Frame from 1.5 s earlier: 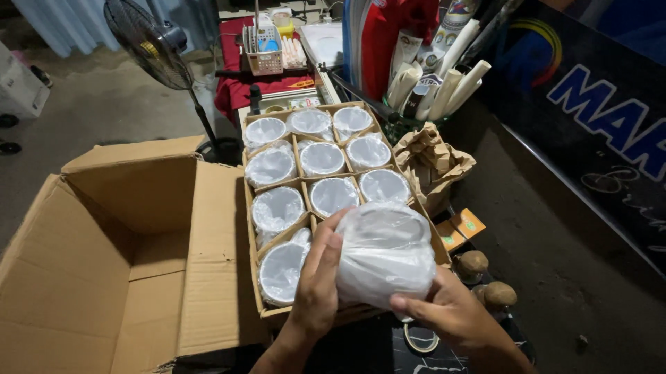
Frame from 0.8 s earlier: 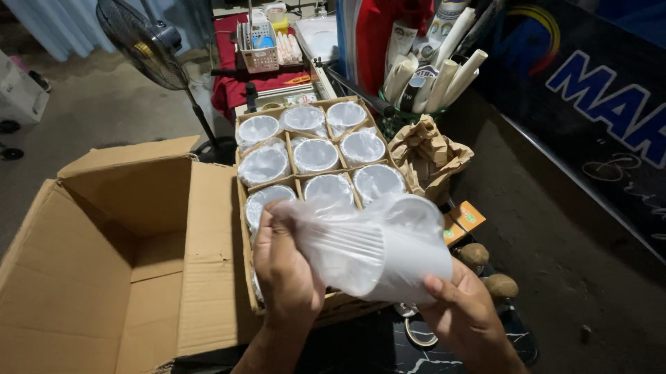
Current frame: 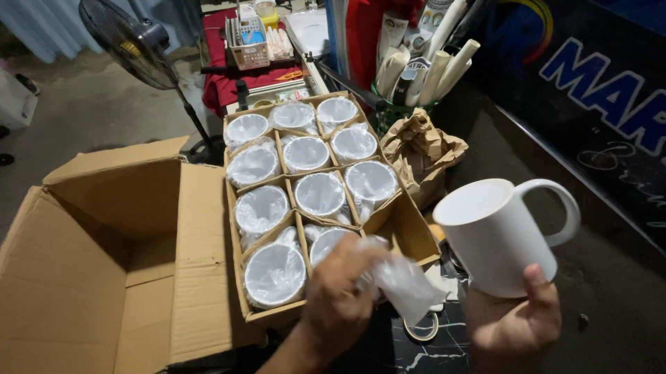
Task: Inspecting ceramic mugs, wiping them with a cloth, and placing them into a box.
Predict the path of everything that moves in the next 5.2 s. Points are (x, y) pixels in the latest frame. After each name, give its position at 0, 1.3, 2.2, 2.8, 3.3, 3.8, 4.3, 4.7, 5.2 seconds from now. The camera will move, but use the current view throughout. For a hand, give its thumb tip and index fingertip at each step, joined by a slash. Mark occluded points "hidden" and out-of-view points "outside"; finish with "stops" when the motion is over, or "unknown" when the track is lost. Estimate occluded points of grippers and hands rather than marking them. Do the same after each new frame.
white ceramic mug: (495, 239) (443, 252) (363, 213) (387, 234) (354, 272) (375, 280) (408, 254) (372, 268) (396, 282)
clear plastic bag: (401, 280) hidden (390, 232) stops
white wiping cloth: (442, 286) (442, 286) (463, 238) (431, 187) (415, 228) (412, 226) (415, 206) (430, 225) (420, 227)
left hand: (382, 267)/(388, 259) (432, 277)/(413, 216) (349, 229)/(333, 199) (401, 280)/(345, 226) (317, 246)/(331, 225) (364, 300)/(354, 242) (375, 310)/(349, 196) (352, 281)/(340, 205) (406, 320)/(401, 300)
right hand: (530, 268)/(516, 240) (511, 255)/(479, 241) (480, 251)/(482, 245) (433, 246)/(439, 208) (387, 310)/(381, 289) (380, 333)/(361, 280) outside/(392, 304) (386, 296)/(362, 271) (435, 351)/(393, 296)

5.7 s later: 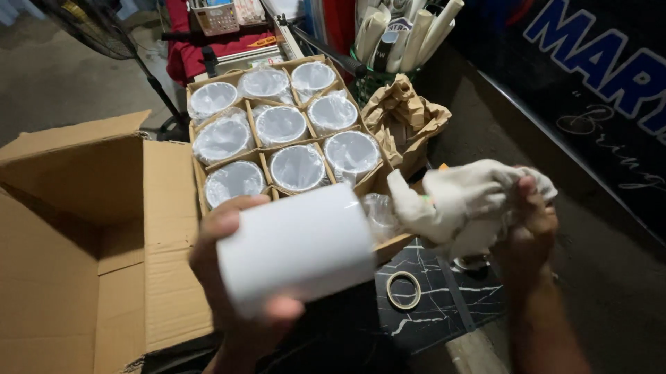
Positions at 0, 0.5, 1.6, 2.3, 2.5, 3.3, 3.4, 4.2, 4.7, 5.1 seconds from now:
white ceramic mug: (297, 249) (291, 225) (358, 199) (350, 204) stops
white ceramic mug: (314, 231) (314, 231) (314, 231) (314, 231) (305, 241) (316, 225) (330, 226) (329, 224) (363, 185) (401, 170)
clear plastic bag: (313, 231) (313, 231) (313, 231) (313, 231) (303, 241) (320, 216) (332, 216) (303, 209) (299, 243) (319, 243)
white wiping cloth: (468, 206) (401, 289) stops
left hand: (295, 305)/(225, 217) (227, 231)/(268, 199) (290, 231)/(275, 200) (271, 227)/(262, 200) (269, 228)/(260, 203) (229, 239)/(280, 183) (248, 221)/(304, 183) (238, 201)/(240, 188) (345, 277)/(258, 215) (316, 249)/(315, 233)
right hand: (517, 183)/(491, 181) (398, 258)/(399, 247) (376, 207)/(364, 142) (343, 240)/(327, 222) (335, 259)/(314, 253) (364, 255)/(351, 247) (370, 251)/(355, 229) (366, 242)/(345, 217) (395, 203)/(379, 178) (429, 193)/(420, 165)

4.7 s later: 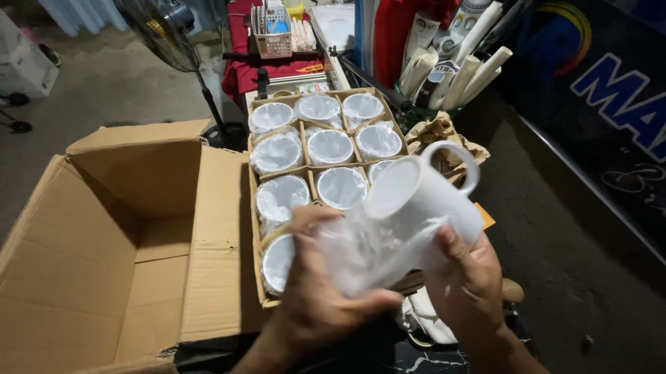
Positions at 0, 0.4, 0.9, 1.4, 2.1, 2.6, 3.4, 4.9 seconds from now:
white ceramic mug: (425, 208) (464, 199) (457, 208) (429, 228) (342, 233) (351, 230) (360, 240) (366, 256)
clear plastic bag: (364, 251) (364, 258) (355, 244) (361, 266) stops
white wiping cloth: (427, 318) (427, 318) (427, 318) (427, 318) (422, 308) (553, 231) (396, 284) (395, 322)
left hand: (399, 292)/(327, 221) (360, 263)/(360, 248) (389, 286)/(372, 261) (407, 259)/(380, 182) (286, 203)/(338, 186) (292, 198)/(334, 186) (334, 212)/(349, 186) (341, 252)/(341, 207)
right hand: (448, 230)/(430, 204) (486, 225)/(475, 197) (480, 231)/(465, 205) (440, 260)/(426, 238) (408, 319)/(409, 287) (591, 238)/(555, 210) (386, 287)/(367, 270) (375, 316)/(363, 297)

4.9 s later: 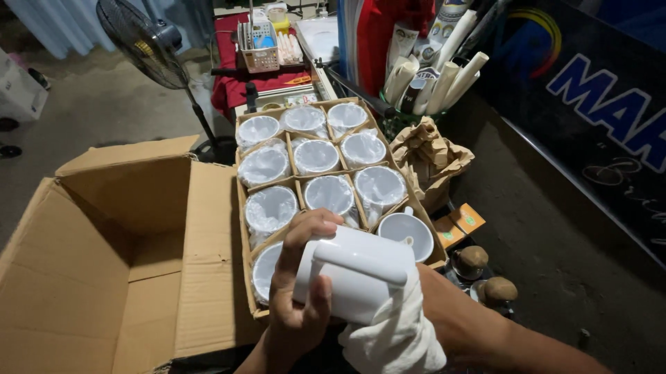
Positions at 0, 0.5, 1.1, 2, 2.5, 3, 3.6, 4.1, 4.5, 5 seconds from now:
white ceramic mug: (356, 275) (363, 277) (366, 271) (314, 251) (314, 277) (305, 244) (363, 268) (345, 263) (315, 278) (343, 280)
white wiping cloth: (393, 335) (400, 333) (423, 303) (452, 272) (508, 257) (415, 316) (409, 327) stops
left hand: (332, 272)/(329, 225) (341, 272)/(338, 226) (352, 301)/(339, 239) (267, 254)/(269, 226) (241, 240)/(281, 219) (243, 239)/(291, 218) (302, 253)/(328, 215) (229, 261)/(252, 221) (219, 264)/(246, 225) (207, 277)/(232, 235)
right hand: (371, 332)/(359, 312) (368, 300)/(361, 287) (403, 296)/(398, 285) (430, 287)/(428, 269) (453, 282)/(453, 266) (427, 316)/(423, 296) (380, 317)/(402, 218) (344, 272)/(335, 214) (298, 292)/(305, 247) (305, 303)/(302, 299)

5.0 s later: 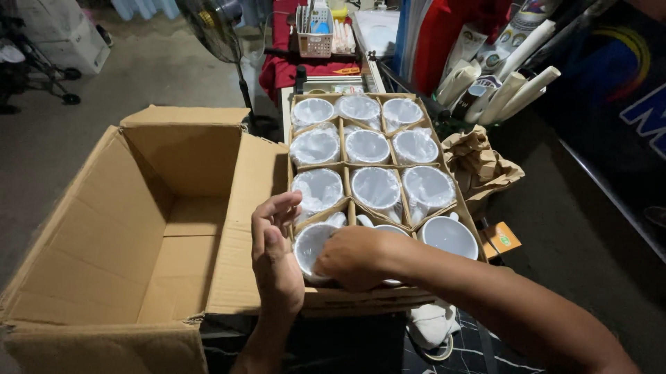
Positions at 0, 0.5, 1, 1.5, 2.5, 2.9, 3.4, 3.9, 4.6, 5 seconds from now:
white ceramic mug: (315, 251) (378, 212) (375, 217) (367, 224) (426, 227) (426, 200) (470, 201) (447, 224) (342, 216) (331, 222)
clear plastic bag: (315, 248) (378, 209) (389, 213) (414, 241) (332, 235) (385, 259) (342, 232) (347, 273) stops
white wiping cloth: (432, 324) (432, 324) (432, 324) (432, 324) (432, 324) (432, 324) (432, 324) (432, 324) (432, 324) (447, 313)
left hand: (266, 229)/(288, 197) (284, 212)/(303, 182) (341, 219)/(344, 179) (339, 244)/(333, 188) (231, 204)/(263, 195) (388, 249)/(351, 206) (359, 257)/(346, 231) (369, 240)/(349, 235) (292, 207)/(319, 182) (280, 210)/(319, 187)
right hand: (339, 277)/(336, 273) (411, 252)/(399, 236) (421, 245)/(417, 200) (439, 266)/(427, 250) (458, 247)/(442, 207) (452, 242)/(445, 210) (497, 237)/(495, 204) (467, 268)/(474, 233) (468, 260)/(474, 246) (456, 298)/(473, 287)

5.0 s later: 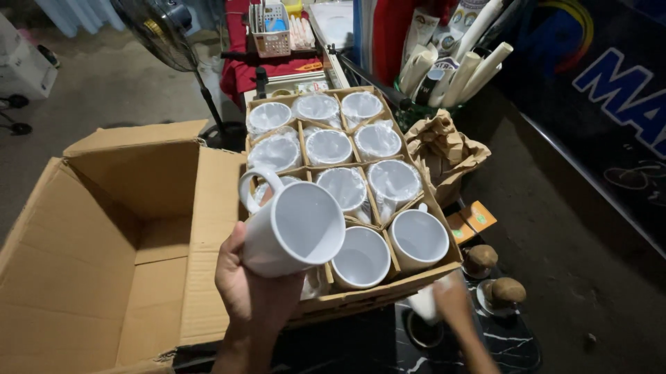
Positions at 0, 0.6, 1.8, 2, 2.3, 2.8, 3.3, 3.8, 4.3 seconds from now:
white ceramic mug: (291, 230) (309, 241) (361, 291) (356, 276) (335, 278) (351, 292) (329, 284) (315, 256) (297, 248)
white wiping cloth: (429, 299) (361, 259) (415, 334) (414, 305) (414, 327) (399, 342) (425, 277) (369, 332) (316, 304)
left hand: (234, 226)/(276, 195) (276, 231)/(305, 192) (376, 342)/(356, 282) (364, 309)/(340, 290) (336, 322)/(294, 257) (349, 303)/(330, 247) (342, 335)/(310, 288) (240, 226)/(293, 215) (248, 251)/(255, 224)
right hand: (438, 282)/(452, 268) (391, 291)/(404, 261) (385, 325)/(356, 288) (381, 335)/(358, 295) (378, 321)/(367, 262) (365, 346)/(344, 305) (437, 303)/(429, 281) (373, 306)/(366, 247) (333, 276)/(322, 260)

